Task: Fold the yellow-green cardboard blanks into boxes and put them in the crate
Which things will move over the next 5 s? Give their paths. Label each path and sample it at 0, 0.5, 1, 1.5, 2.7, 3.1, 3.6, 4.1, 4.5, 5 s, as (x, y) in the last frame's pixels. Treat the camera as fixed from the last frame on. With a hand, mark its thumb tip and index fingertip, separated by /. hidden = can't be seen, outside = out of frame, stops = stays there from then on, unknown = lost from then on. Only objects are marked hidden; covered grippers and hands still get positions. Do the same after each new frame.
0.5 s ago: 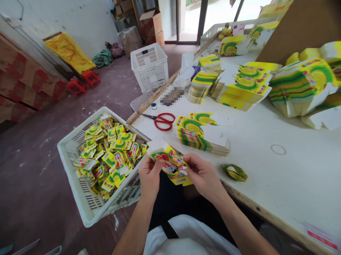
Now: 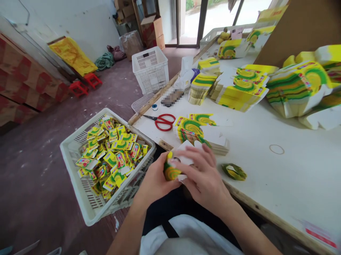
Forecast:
yellow-green cardboard box blank: (177, 163) (186, 163) (180, 164) (177, 165) (127, 150) stops
yellow-green cardboard box blank: hidden hidden hidden (199, 130) (170, 146) (157, 158) (165, 164) (171, 159) (184, 161) (181, 165)
left hand: (182, 180)/(175, 156) (185, 176)/(180, 156) (180, 174)/(175, 155) (182, 174)/(172, 153) (167, 159)/(168, 148) (148, 157)/(157, 154) (163, 156)/(158, 156) (177, 174)/(159, 143) (183, 176)/(174, 151) (180, 175)/(173, 154)
right hand: (185, 167)/(177, 160) (180, 157)/(192, 136) (187, 165)/(173, 150) (187, 168)/(177, 162) (183, 156)/(185, 143) (168, 173)/(168, 162) (168, 173)/(169, 168) (184, 163)/(172, 167) (183, 156)/(172, 147) (187, 165)/(173, 150)

